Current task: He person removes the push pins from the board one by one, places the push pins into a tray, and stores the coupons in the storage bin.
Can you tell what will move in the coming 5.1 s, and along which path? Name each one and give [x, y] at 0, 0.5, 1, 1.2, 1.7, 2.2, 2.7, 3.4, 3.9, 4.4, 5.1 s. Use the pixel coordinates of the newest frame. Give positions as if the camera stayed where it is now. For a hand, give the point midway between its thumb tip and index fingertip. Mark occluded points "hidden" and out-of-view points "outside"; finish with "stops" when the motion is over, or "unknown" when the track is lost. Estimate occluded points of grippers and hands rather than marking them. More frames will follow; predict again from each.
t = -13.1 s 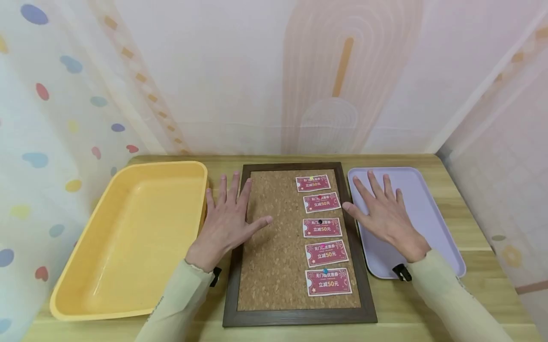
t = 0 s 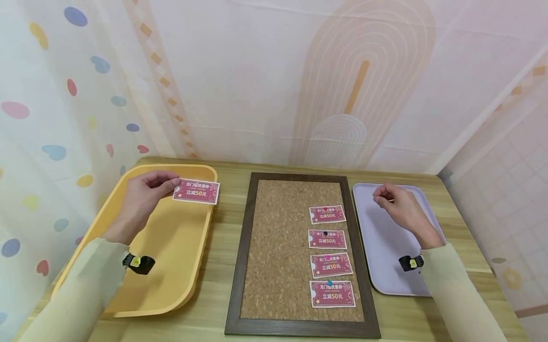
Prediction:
pink coupon: [196, 192] [185, 194] [183, 199] [183, 200] [183, 203] [182, 205] stops
left hand: [170, 179] [158, 185] [156, 189] [157, 191] [157, 194] [156, 196] [153, 189] [169, 179] [194, 184] [243, 201] [303, 215]
right hand: [362, 197] [361, 198] [359, 198] [359, 199] [357, 200] [355, 201] [357, 200] [353, 196] [347, 197] [336, 202] [322, 204]

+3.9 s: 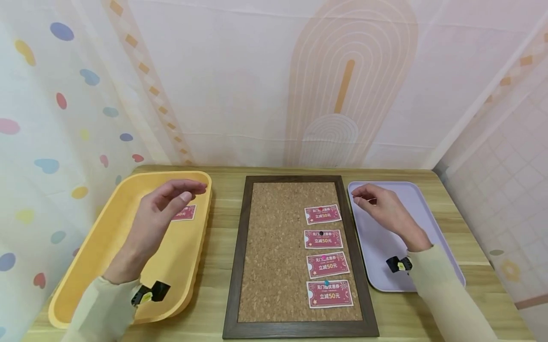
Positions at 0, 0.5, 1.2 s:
left hand: [185, 189] [235, 205] [296, 216]
right hand: [341, 196] [330, 201] [316, 204]

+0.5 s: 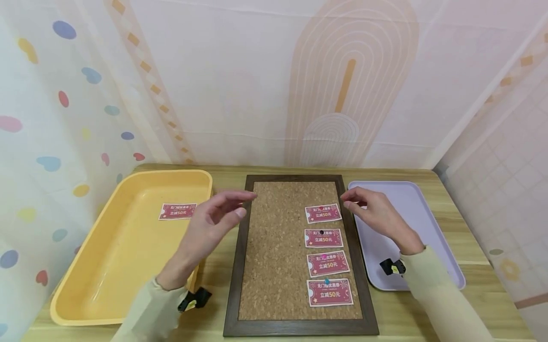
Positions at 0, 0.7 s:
left hand: [236, 204] [297, 215]
right hand: [330, 201] [317, 203]

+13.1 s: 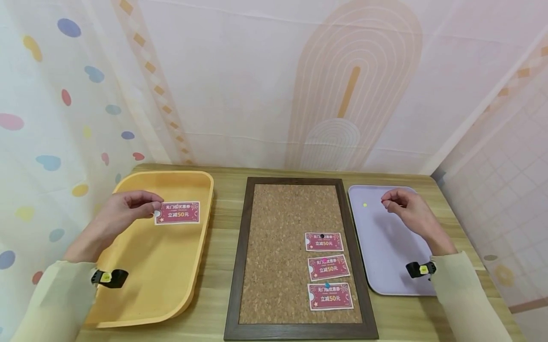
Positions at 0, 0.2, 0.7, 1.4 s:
pink coupon: [178, 213] [175, 216] [175, 224] [176, 225]
left hand: [150, 204] [149, 207] [152, 214] [154, 215]

